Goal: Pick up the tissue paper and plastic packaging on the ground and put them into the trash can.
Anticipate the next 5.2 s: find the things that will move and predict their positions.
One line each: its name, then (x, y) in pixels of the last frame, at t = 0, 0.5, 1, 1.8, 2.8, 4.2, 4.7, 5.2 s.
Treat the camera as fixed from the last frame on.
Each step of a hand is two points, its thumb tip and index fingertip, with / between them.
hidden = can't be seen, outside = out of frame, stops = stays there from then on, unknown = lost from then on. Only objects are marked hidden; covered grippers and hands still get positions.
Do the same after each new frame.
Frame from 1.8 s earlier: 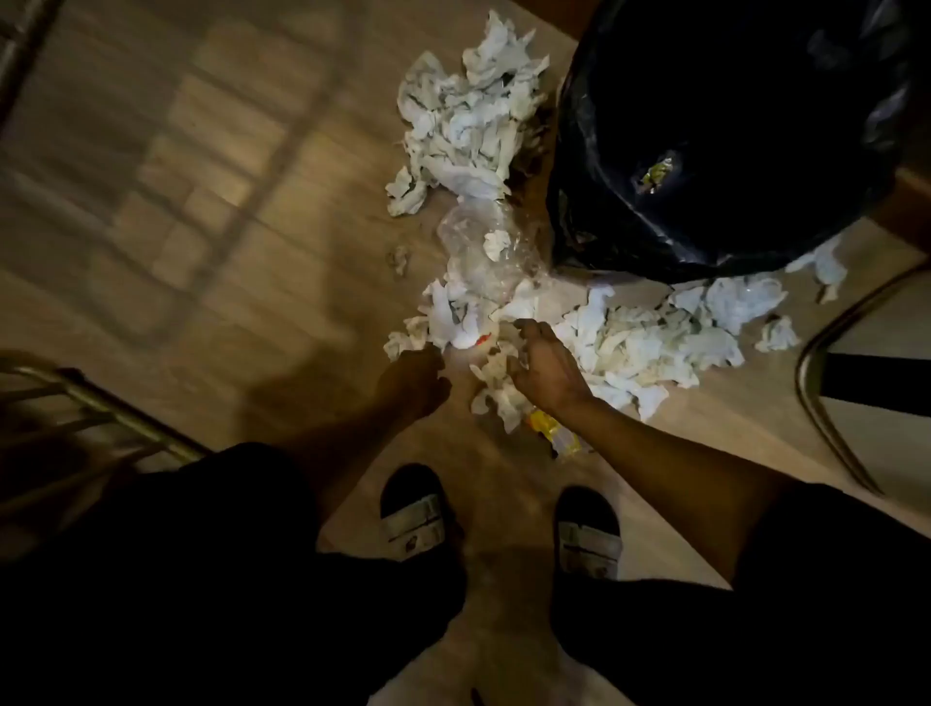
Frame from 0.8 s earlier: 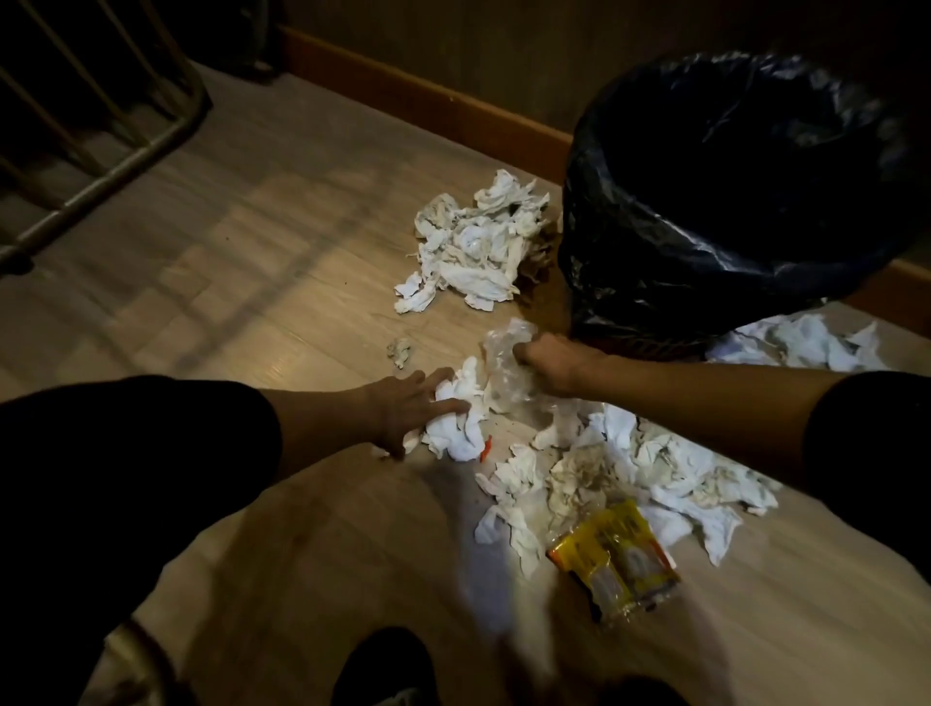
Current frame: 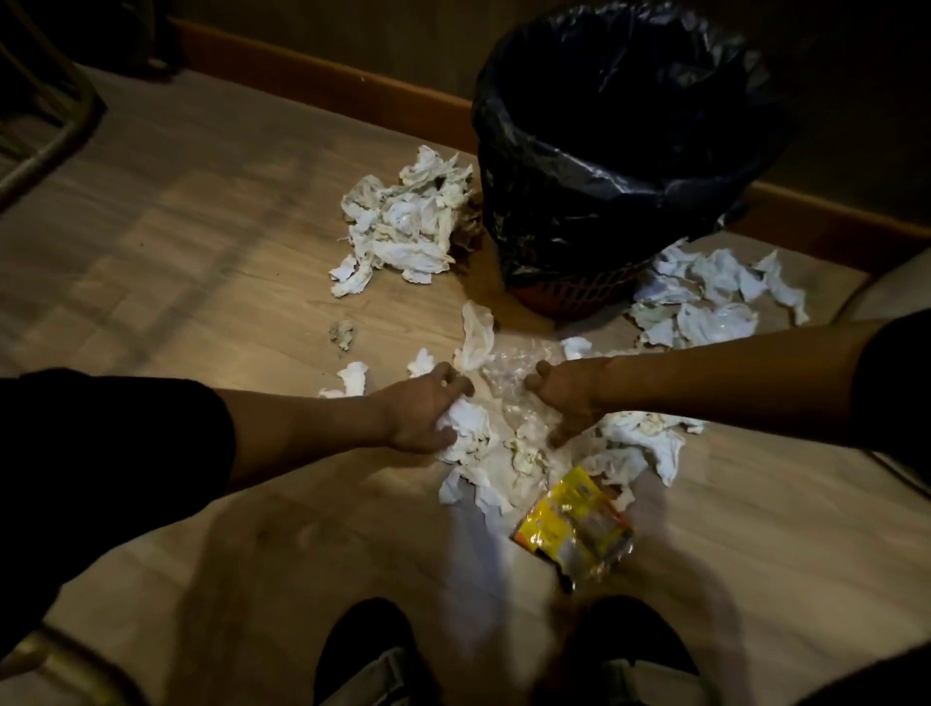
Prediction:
clear plastic packaging: (516, 378) (492, 363) (420, 310) outside (579, 154) stops
handful of white tissues: (465, 429) (456, 465) (352, 373) outside (566, 124) hidden hidden hidden
crumpled white tissue wad: (348, 383) (348, 383) (348, 383) (348, 383) (348, 383) (338, 379) (349, 374) (502, 423)
small crumpled white tissue: (422, 362) (422, 362) (422, 362) (422, 362) (422, 362) (416, 372) (414, 397) (559, 385)
left hand: (453, 430)/(466, 389) (441, 451)/(462, 425) (344, 359)/(339, 338) outside (565, 68)/(587, 21) (332, 403)/(348, 348) (345, 387)/(350, 362) (487, 419)/(527, 424)
right hand: (549, 437)/(527, 374) (541, 390)/(520, 365) (444, 341)/(440, 305) outside (685, 12)/(682, 1) (424, 374)/(441, 330) (412, 395)/(411, 397) (568, 425)/(561, 417)

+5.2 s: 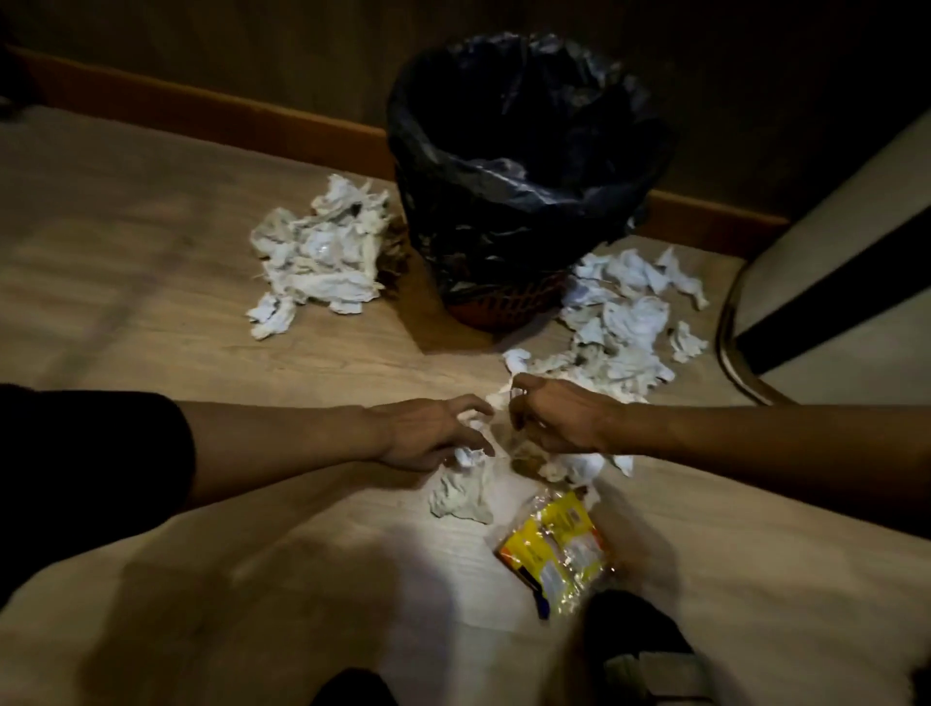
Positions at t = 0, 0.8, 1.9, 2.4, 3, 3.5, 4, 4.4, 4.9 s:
yellow plastic wrapper: (556, 550) (590, 496) (622, 438) (706, 428) (713, 193) (617, 16) (598, 48) (556, 157) (556, 157)
crumpled white tissue wad: (470, 444) (516, 443) (518, 411) (544, 410) (607, 299) (521, 31) (524, 137) (493, 171) (493, 171)
bunch of off-white tissues: (577, 410) (577, 410) (658, 376) (690, 355) (763, 110) (676, 64) (667, 83) (624, 112) hidden
left hand: (452, 443)/(493, 441) (529, 436)/(517, 428) (515, 405)/(521, 387) (554, 404)/(559, 385) (607, 318)/(609, 286) (562, 31)/(538, 6) (571, 101)/(546, 84) (543, 95)/(538, 77) (652, 190)/(659, 184)
right hand: (533, 435)/(524, 428) (609, 469)/(606, 416) (624, 421)/(644, 410) (726, 394)/(721, 381) (766, 176)/(782, 150) (671, 16)/outside (664, 29)/(667, 24) (635, 37)/(656, 9) (719, 78)/(717, 78)

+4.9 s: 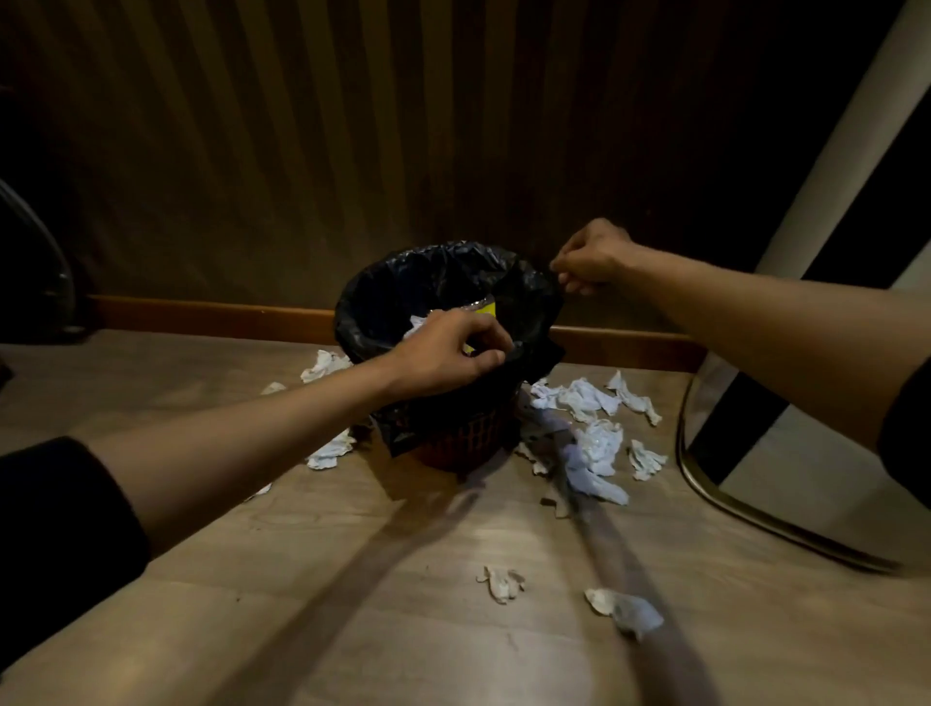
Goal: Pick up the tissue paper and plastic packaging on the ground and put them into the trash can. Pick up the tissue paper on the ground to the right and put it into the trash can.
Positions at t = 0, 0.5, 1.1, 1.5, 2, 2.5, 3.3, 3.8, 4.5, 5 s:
handful of white tissues: (550, 415) (550, 415) (550, 415) (550, 415) (574, 441) (576, 466) (532, 539) (535, 567) (615, 576) (605, 584)
handful of white tissues: (599, 443) (599, 443) (599, 443) (599, 443) (599, 443) (599, 443) (619, 476) (622, 486) (665, 497) (619, 518)
left hand: (502, 352)/(511, 345) (561, 456)/(558, 436) (567, 407)/(543, 394) (569, 402)/(544, 383) (597, 398)/(584, 374) (608, 465)/(571, 446) (522, 527)/(537, 504) (504, 595)/(536, 554) (586, 604)/(596, 585) unknown
right hand: (555, 264)/(557, 263) (633, 378)/(633, 372) (652, 442)/(648, 430) (626, 433)/(627, 413) (622, 427)/(636, 393) (610, 434)/(615, 420) (618, 468)/(623, 456) (625, 486)/(622, 467) (659, 495)/(653, 480) (634, 515)/(615, 501)

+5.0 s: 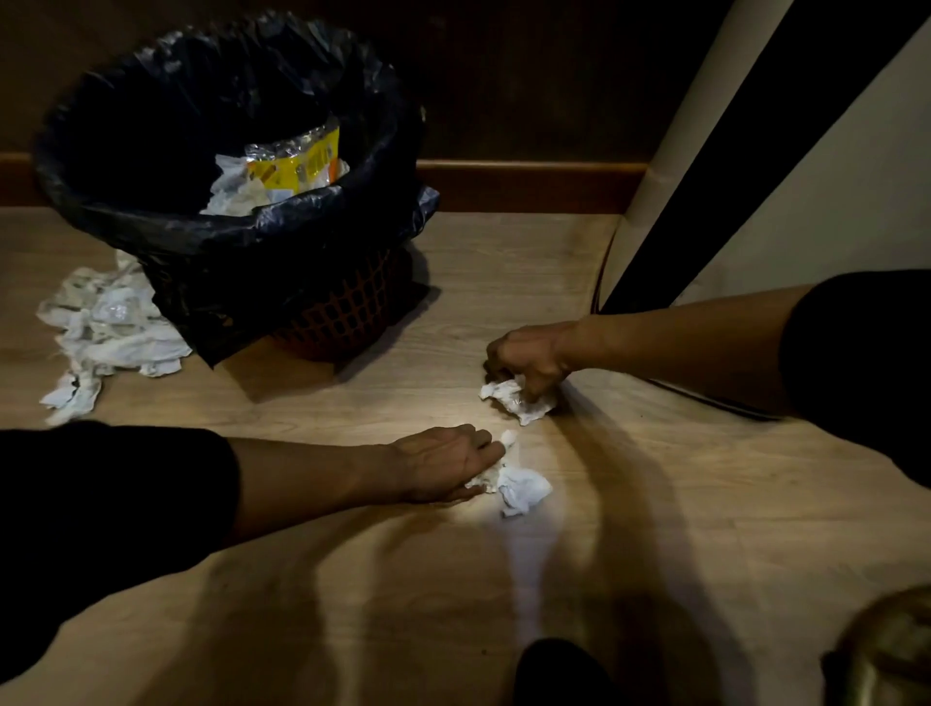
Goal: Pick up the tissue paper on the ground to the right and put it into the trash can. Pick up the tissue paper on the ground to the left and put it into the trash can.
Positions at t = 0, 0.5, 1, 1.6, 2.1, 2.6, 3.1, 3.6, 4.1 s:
handful of white tissues: (489, 479) (481, 484) (444, 399) (381, 98) (218, 148) (243, 174) stops
handful of white tissues: (519, 399) (522, 400) (528, 296) (501, 94) (271, 26) (331, 164) stops
small white tissue scrap: (552, 364) (552, 364) (552, 364) (552, 364) (552, 364) (552, 364) (552, 364) (503, 377) (194, 451)
right hand: (535, 396)/(517, 380) (529, 389)/(510, 382) (525, 297)/(518, 283) (500, 92)/(504, 57) (244, 31)/outside (407, 58)/(386, 24) (557, 347)/(548, 322) (533, 398)/(526, 385) (251, 474)/(275, 444)

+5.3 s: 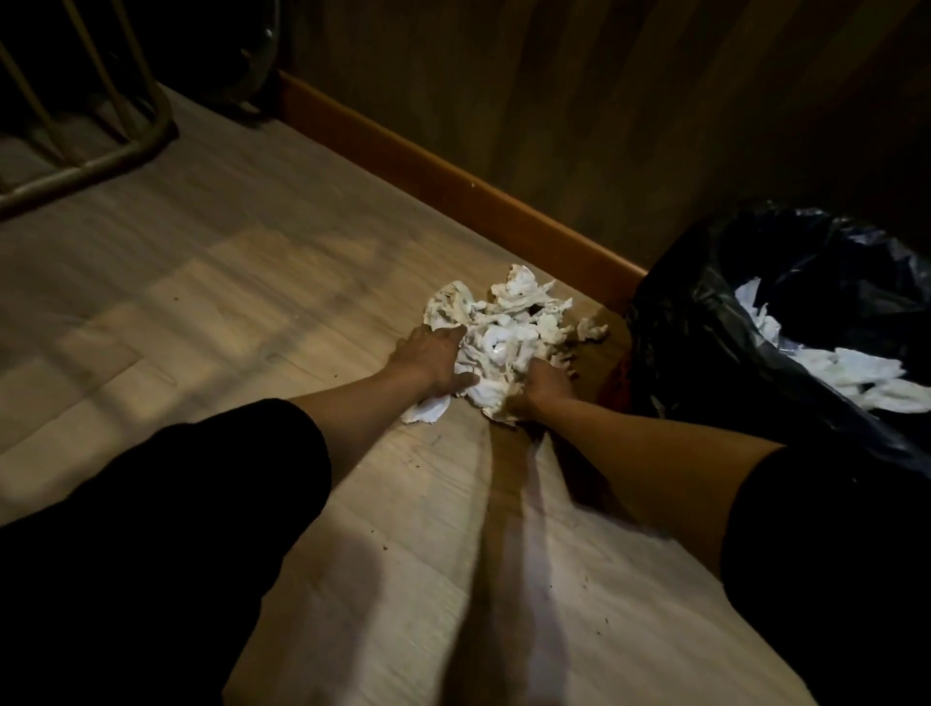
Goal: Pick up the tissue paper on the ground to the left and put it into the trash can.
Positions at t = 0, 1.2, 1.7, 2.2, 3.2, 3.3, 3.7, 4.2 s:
large clump of white tissues: (498, 342) (565, 268) (884, 246) (799, 336) stops
handful of white tissues: hidden (409, 458) (409, 458) (409, 458) (409, 458) (409, 458) (409, 458) (386, 408)
bunch of off-white tissues: hidden hidden (521, 323) (521, 323) (521, 323) (521, 323) (516, 328) (472, 327)
left hand: (479, 378)/(462, 327) (522, 229)/(500, 210) (929, 231)/(879, 209) (760, 257)/(763, 227) (462, 387)/(459, 344) (469, 395)/(466, 351) (445, 397)/(439, 358) (411, 410)/(404, 348)
right hand: (510, 401)/(527, 370) (679, 284)/(692, 258) outside outside (536, 319)/(575, 302) (539, 318)/(578, 303) (532, 295)/(574, 297) (475, 323)/(487, 307)

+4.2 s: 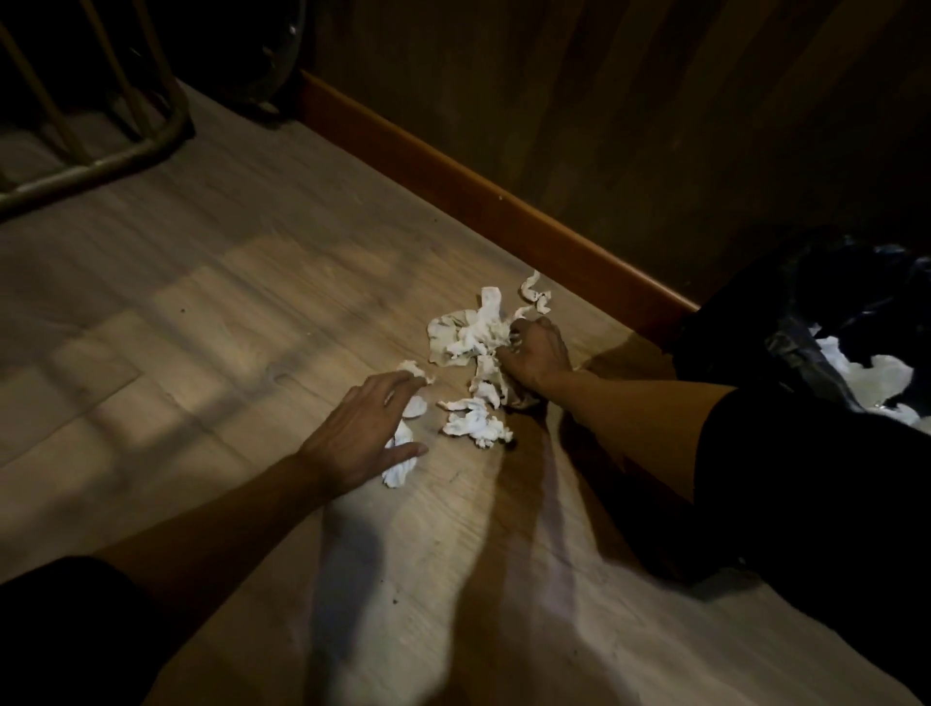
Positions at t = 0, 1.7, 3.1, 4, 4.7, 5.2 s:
handful of white tissues: (402, 444) (395, 461) (391, 530) (430, 497) (426, 396) outside
bunch of off-white tissues: (487, 342) (491, 387) (505, 395) (499, 420) (523, 335) (784, 215)
left hand: (428, 447)/(424, 377) (373, 488)/(372, 446) (396, 536)/(397, 495) (421, 530)/(443, 437) (445, 402)/(407, 344) outside
right hand: (499, 349)/(512, 331) (560, 403)/(564, 392) (537, 423)/(536, 398) (554, 473)/(528, 445) (584, 409)/(575, 378) outside

